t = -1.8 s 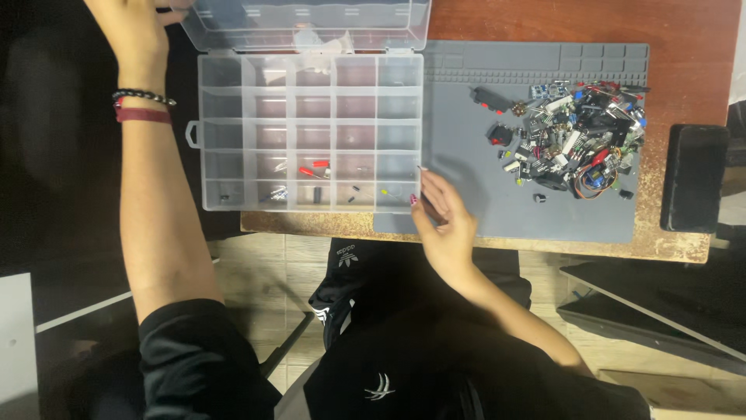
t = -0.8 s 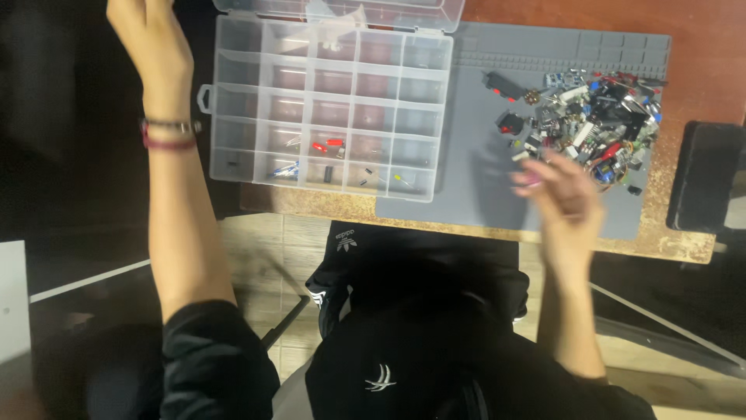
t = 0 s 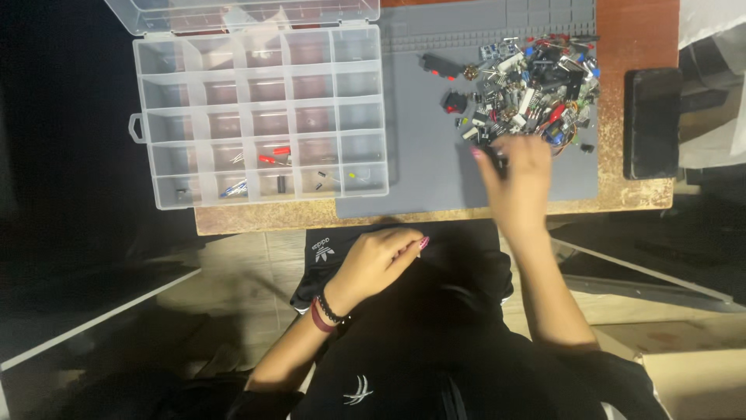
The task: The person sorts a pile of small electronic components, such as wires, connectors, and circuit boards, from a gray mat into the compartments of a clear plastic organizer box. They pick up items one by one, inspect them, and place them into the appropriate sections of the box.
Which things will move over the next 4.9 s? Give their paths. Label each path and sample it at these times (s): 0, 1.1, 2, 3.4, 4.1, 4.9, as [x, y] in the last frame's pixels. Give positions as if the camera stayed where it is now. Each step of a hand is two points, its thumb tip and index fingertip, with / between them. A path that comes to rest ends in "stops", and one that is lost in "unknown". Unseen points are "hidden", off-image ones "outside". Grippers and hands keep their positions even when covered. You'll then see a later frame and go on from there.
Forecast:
yellow LED: hidden hidden [347, 182] [365, 191] [380, 200] [365, 193]
left hand: [421, 245]/[425, 244] [397, 239]/[401, 238] [356, 194]/[378, 196] [356, 190]/[369, 217] [366, 195]/[371, 205] [355, 185]/[357, 219]
right hand: [481, 151]/[496, 148] [465, 150]/[483, 144] [363, 189]/[363, 177] [388, 191]/[394, 176] [388, 195]/[382, 202] [382, 193]/[375, 195]

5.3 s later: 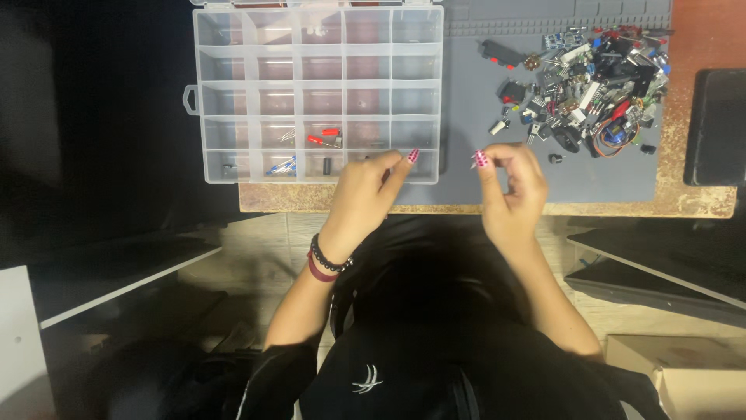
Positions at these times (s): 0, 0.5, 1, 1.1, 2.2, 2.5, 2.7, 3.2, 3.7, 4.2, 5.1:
yellow LED: [411, 165] [426, 166] stops
yellow LED: [504, 111] [504, 111] [504, 111] [504, 111] [552, 89] [493, 146] [473, 172] [456, 179] [452, 184] [453, 179] [465, 176]
left hand: [409, 159]/[402, 181] [394, 147]/[389, 166] [458, 221]/[447, 233] [466, 231]/[456, 242] [468, 217]/[454, 229] [465, 183]/[468, 165] [467, 190]/[475, 198] [440, 197]/[461, 177] [446, 192]/[453, 191] [446, 189]/[450, 187] [453, 183]/[463, 173]
right hand: [488, 154]/[479, 155] [543, 146]/[546, 146] [558, 135]/[567, 129] [543, 129]/[552, 119] [566, 90]/[567, 90] [502, 150]/[494, 149] [478, 169]/[472, 166] [460, 178]/[463, 175] [454, 176]/[461, 181] [456, 172]/[458, 180] [477, 160]/[481, 176]

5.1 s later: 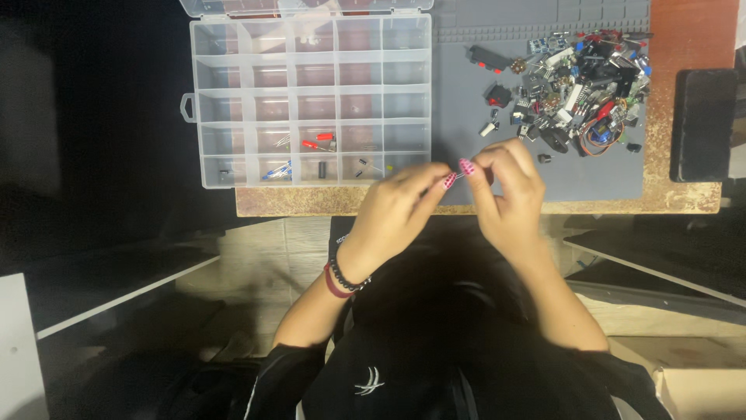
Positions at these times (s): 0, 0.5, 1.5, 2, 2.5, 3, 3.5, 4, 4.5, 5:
yellow LED: [456, 176] [449, 213] [400, 167] [410, 171] [411, 178] stops
small white connector: [487, 129] [487, 129] [487, 129] [487, 129] [487, 129] [487, 129] [492, 132] [505, 119] hidden hidden
left hand: [444, 182]/[453, 172] [443, 221]/[449, 232] [363, 191]/[372, 200] [433, 247]/[428, 254] [436, 235]/[434, 244] [438, 231]/[438, 237] [436, 227]/[435, 231] [441, 227]/[440, 233] [443, 228]/[442, 233] [449, 228]/[447, 234]
right hand: [466, 160]/[471, 175] [452, 199]/[456, 204] [408, 166]/[413, 165] [417, 173]/[419, 164] [493, 142]/[517, 130] [486, 137]/[500, 124] [491, 141]/[507, 130] [497, 132]/[507, 114] [495, 126]/[514, 120] [486, 114]/[497, 115]

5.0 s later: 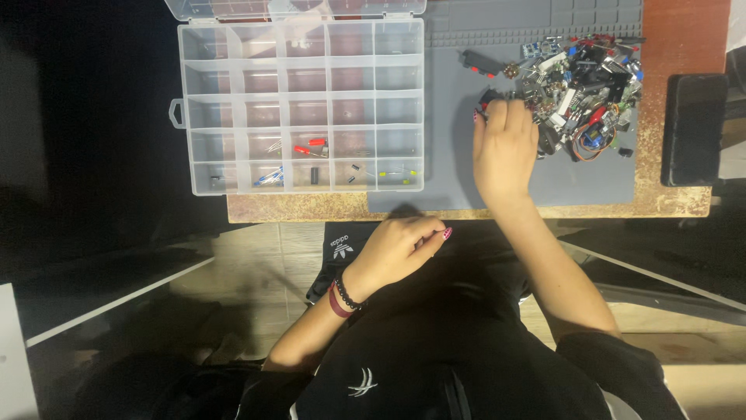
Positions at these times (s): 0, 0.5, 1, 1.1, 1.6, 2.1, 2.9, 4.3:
small black capacitor: hidden hidden [481, 125] [464, 140] [458, 156] [468, 155] [469, 167] [461, 161]
left hand: [443, 233]/[441, 238] [446, 229]/[445, 235] [431, 187]/[441, 179] [431, 175]/[445, 165] [445, 165]/[462, 167] [441, 160]/[454, 173] [456, 165]/[464, 189] [457, 172]/[463, 162]
right hand: [480, 117]/[491, 117] [486, 114]/[490, 113] [485, 128]/[485, 123] [466, 145]/[470, 139] [462, 159]/[460, 159] [479, 151]/[474, 159] [480, 161]/[474, 167] [463, 167]/[467, 153]

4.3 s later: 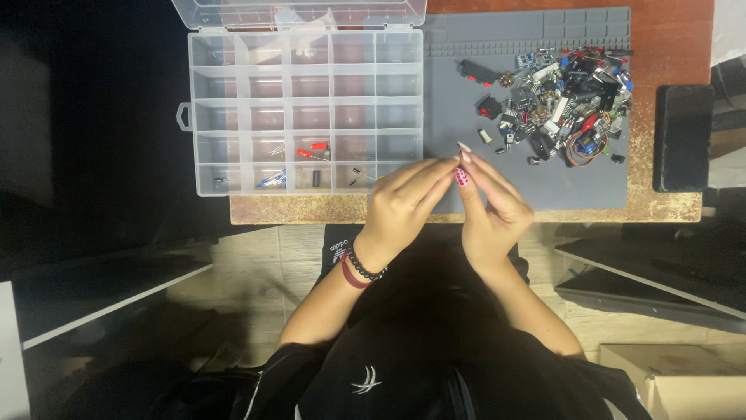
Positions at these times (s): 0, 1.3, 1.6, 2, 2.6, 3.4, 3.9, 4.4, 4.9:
small black capacitor: [458, 165] [451, 163] [466, 150] [442, 152] [447, 173] [355, 175] stops
left hand: [454, 175]/[460, 165] [444, 168]/[455, 161] [425, 155]/[446, 152] [430, 161]/[443, 160] [441, 174]/[444, 183] [347, 183]/[357, 174] [341, 174]/[347, 162] [414, 223]/[420, 217] [441, 208]/[448, 204]
right hand: [460, 171]/[464, 157] [451, 164]/[451, 152] [473, 157]/[473, 151] [456, 158]/[450, 147] [446, 179]/[454, 167] [498, 164]/[503, 162] [538, 137]/[543, 130] [501, 156]/[509, 141] [500, 149]/[506, 144]

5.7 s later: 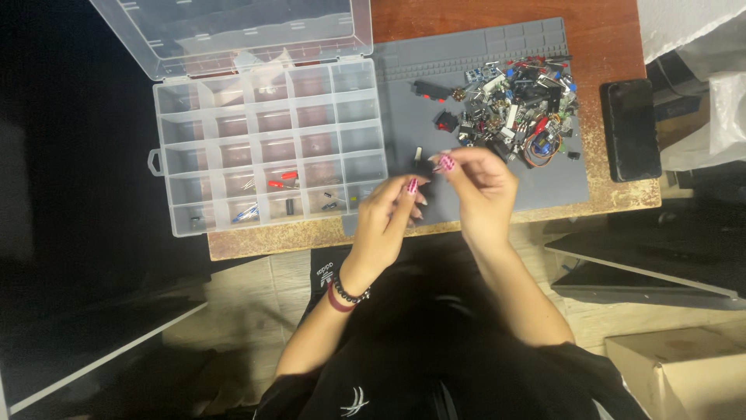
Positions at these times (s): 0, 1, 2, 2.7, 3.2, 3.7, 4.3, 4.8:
small black capacitor: [437, 162] [432, 173] hidden [436, 174] [404, 208] [329, 201] stops
left hand: [411, 190]/[423, 183] [421, 176]/[426, 168] [439, 218]/[440, 215] [430, 183]/[437, 183] [397, 218]/[403, 209] [326, 206]/[325, 203] [366, 226]/[361, 231] [424, 270]/[425, 271]
right hand: [444, 161]/[444, 155] [453, 180]/[451, 155] [485, 149]/[479, 143] [441, 175]/[440, 173] [451, 192]/[450, 187] [447, 185]/[447, 185] [479, 161]/[485, 159] [516, 67]/[512, 52]

